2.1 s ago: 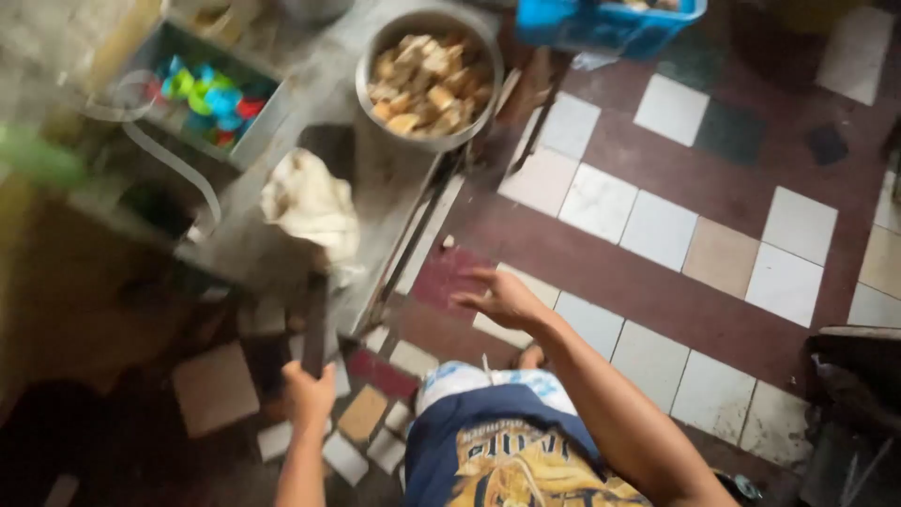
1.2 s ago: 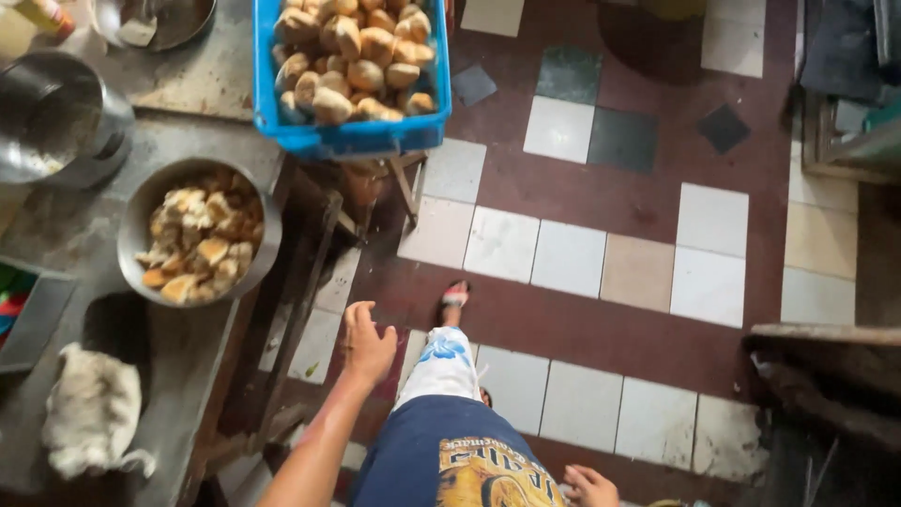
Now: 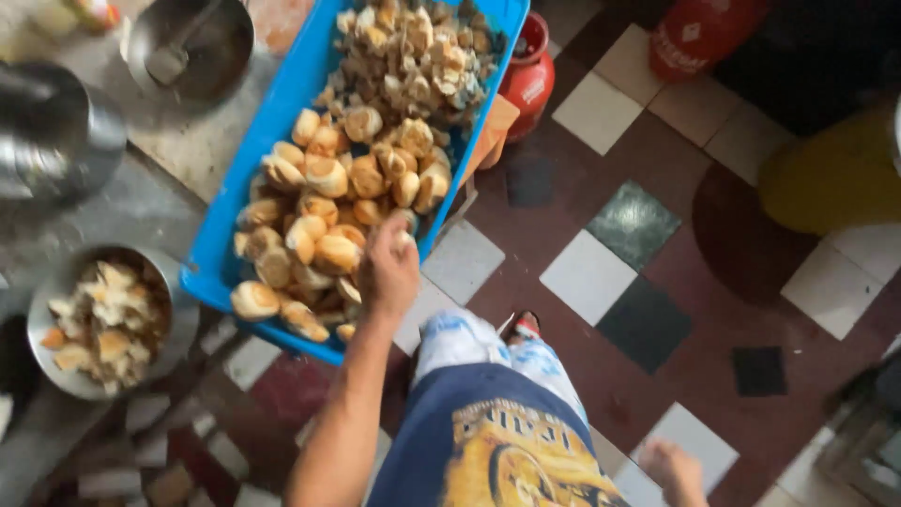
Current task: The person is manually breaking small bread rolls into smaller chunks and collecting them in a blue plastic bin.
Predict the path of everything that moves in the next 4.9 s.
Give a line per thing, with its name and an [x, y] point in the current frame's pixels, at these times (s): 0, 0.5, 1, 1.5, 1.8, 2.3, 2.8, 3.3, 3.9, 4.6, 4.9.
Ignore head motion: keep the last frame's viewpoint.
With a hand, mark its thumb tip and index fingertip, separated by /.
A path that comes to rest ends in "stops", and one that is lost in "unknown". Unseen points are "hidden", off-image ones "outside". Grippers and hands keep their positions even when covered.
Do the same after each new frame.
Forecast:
golden bread roll: [414, 138] [413, 116] [389, 84] [433, 72] [429, 47] [412, 77] [401, 71] [399, 35] [426, 61] [405, 30] hidden
round pale bread roll with brown top: [362, 123] [362, 123] [362, 123] [362, 123] [362, 123] [362, 123] [362, 123] [362, 123] [362, 123] [362, 123] [375, 105]
left hand: [406, 242]/[403, 220] [428, 133]/[413, 127] [405, 104]/[383, 85] [455, 92]/[432, 75] [437, 59]/[415, 45] [424, 87]/[401, 77] [427, 71]/[393, 80] [399, 46]/[381, 51] [417, 70]/[414, 71] [384, 72]/[373, 76] [358, 97]/[360, 78]
right hand: [647, 454]/[646, 458] [649, 283]/[650, 282] [514, 108]/[516, 103] [450, 76]/[432, 74] [444, 22]/[433, 39] [429, 67]/[416, 65] [429, 74]/[404, 61] [425, 10]/[416, 18] [441, 59]/[422, 70] [411, 42]/[391, 19] outside

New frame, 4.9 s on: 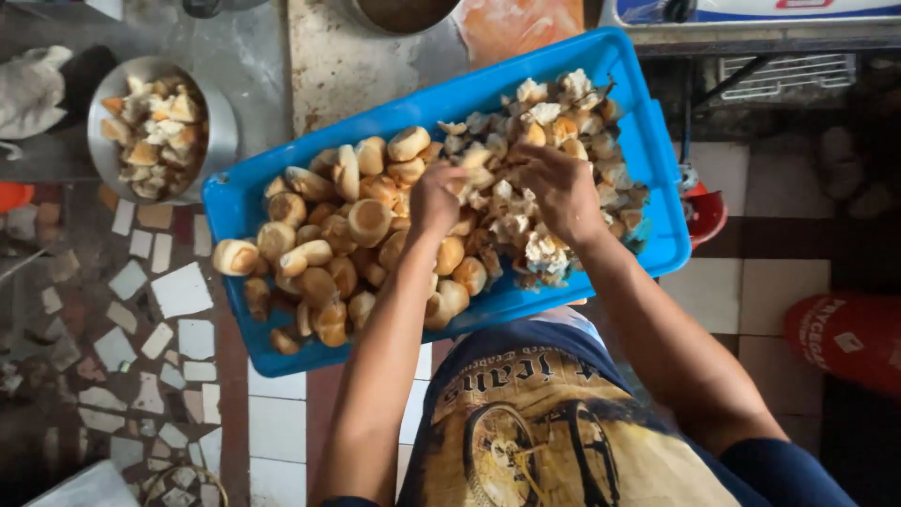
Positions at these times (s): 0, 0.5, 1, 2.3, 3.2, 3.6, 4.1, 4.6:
round pale bread roll with brown top: [464, 197] [492, 221] [453, 278] [460, 281] [462, 281] [486, 266] [503, 210] hidden
left hand: [448, 186]/[464, 173] [486, 235]/[489, 216] [453, 303]/[438, 265] [444, 300]/[434, 274] [457, 301]/[451, 275] [483, 273]/[463, 278] [499, 237]/[481, 217] [471, 229]/[445, 202]
right hand: [514, 175]/[505, 168] [512, 251]/[505, 226] [451, 302]/[448, 262] [467, 243]/[472, 263] [447, 315]/[433, 273] [482, 278]/[492, 288] [496, 231]/[509, 250] [538, 263]/[530, 226]

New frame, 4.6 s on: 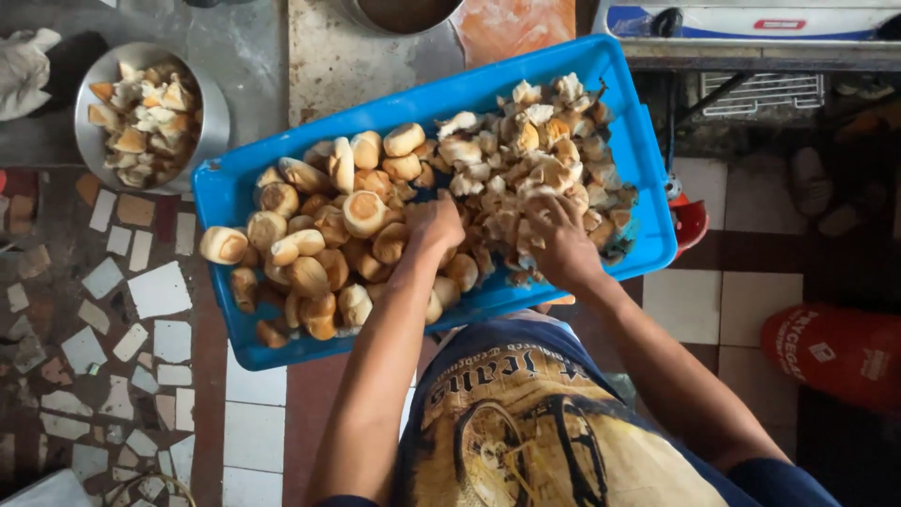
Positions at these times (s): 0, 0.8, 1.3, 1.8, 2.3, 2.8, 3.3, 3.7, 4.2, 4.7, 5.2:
browned bread roll: [447, 226] [463, 249] [445, 276] [445, 258] [449, 231] [487, 247] [460, 255] hidden hidden hidden hidden
small golden bread roll: hidden hidden hidden hidden hidden hidden hidden hidden [468, 231] [452, 254] [438, 246]
left hand: [464, 219]/[439, 191] [477, 266]/[461, 235] [455, 280]/[449, 251] [453, 262]/[442, 242] [460, 230]/[442, 232] [473, 242]/[480, 257] [467, 246]/[451, 248] [453, 213]/[422, 176] [474, 251]/[460, 224] [475, 275]/[447, 226] [418, 228]/[430, 222]
right hand: [531, 250]/[524, 213] [481, 261]/[477, 240] [466, 279]/[454, 269] [485, 253]/[472, 237] [453, 271]/[460, 268] [475, 271]/[472, 251] [452, 292]/[451, 246] [479, 203]/[485, 150] [494, 238]/[495, 212] [452, 225]/[450, 229] [437, 243]/[428, 219]

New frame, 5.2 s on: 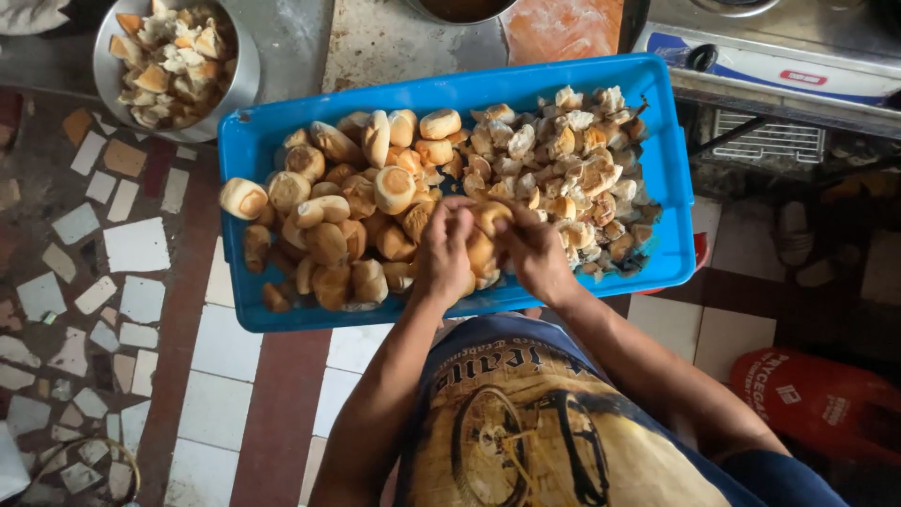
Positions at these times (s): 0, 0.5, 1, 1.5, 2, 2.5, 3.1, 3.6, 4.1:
small golden bread roll: [487, 228] [507, 229] [514, 253] [514, 236] [543, 217] hidden hidden hidden hidden
pale oval bread roll: [439, 124] [439, 124] [439, 124] [439, 124] [439, 124] [448, 124] [494, 166] [472, 239] [492, 269]
left hand: [468, 208]/[476, 206] [515, 243]/[507, 204] [511, 238]/[510, 237] [494, 229]/[490, 231] [535, 229]/[520, 246] [455, 143]/[451, 124] [482, 161]/[479, 167] [478, 253]/[469, 227] [487, 282]/[486, 247]
right hand: [493, 223]/[485, 199] [508, 250]/[503, 214] [532, 240]/[529, 243] [493, 269]/[499, 215] [542, 211]/[538, 198] [586, 220]/[584, 191] [569, 219]/[564, 204] [506, 223]/[512, 241] [529, 254]/[517, 256]

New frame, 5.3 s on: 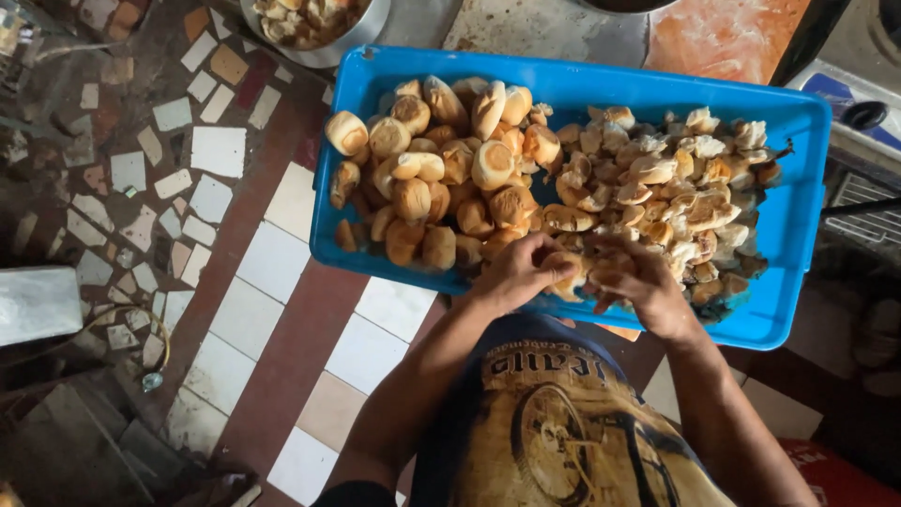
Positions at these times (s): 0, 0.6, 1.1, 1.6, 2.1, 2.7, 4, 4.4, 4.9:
pale oval bread roll: [570, 273] [589, 250] [594, 259] [625, 232] hidden hidden hidden hidden hidden
orange-brown bread roll: [542, 144] [542, 144] [542, 144] [542, 144] [566, 165] [610, 203] [570, 247] [573, 255] [570, 263]
left hand: [581, 271]/[569, 259] [574, 256]/[567, 221] [585, 259]/[581, 248] [610, 244]/[605, 235] [543, 165]/[548, 141] [598, 208]/[605, 180] [557, 237]/[556, 227] [576, 269]/[571, 257] [566, 289]/[561, 264]
right hand: [592, 277]/[584, 239] [617, 265]/[597, 238] [586, 269]/[586, 258] [619, 246]/[624, 240] [693, 205]/[741, 174] [675, 230]/[666, 213] [620, 256]/[612, 244] [568, 269]/[583, 283] [572, 274]/[574, 252]

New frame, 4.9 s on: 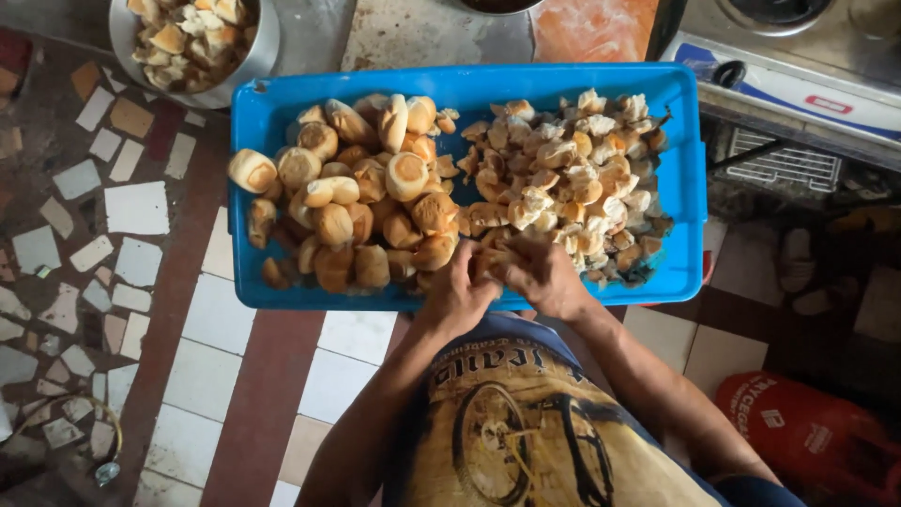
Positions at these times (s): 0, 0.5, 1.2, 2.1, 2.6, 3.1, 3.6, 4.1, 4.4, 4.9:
orange-brown bread roll: [489, 258] [510, 262] hidden hidden hidden hidden hidden hidden hidden hidden
crusty bread piece: hidden hidden hidden hidden [507, 254] [523, 257] [506, 232] [502, 225] [514, 225] [529, 226]
left hand: [493, 282]/[484, 260] [496, 276]/[498, 253] [480, 215]/[483, 189] [438, 268]/[440, 251] [503, 263]/[502, 259] [499, 256]/[514, 252] [498, 244]/[501, 225] [502, 232]/[495, 214] [515, 242]/[511, 205] [535, 226]/[534, 218]
right hand: [493, 268]/[493, 246] [504, 274]/[506, 252] [534, 219]/[547, 187] [493, 254]/[501, 233] [526, 245]/[524, 225] [534, 259]/[527, 256] [519, 245]/[515, 234] [583, 191]/[578, 189] [514, 246]/[518, 214] [589, 170]/[580, 187]

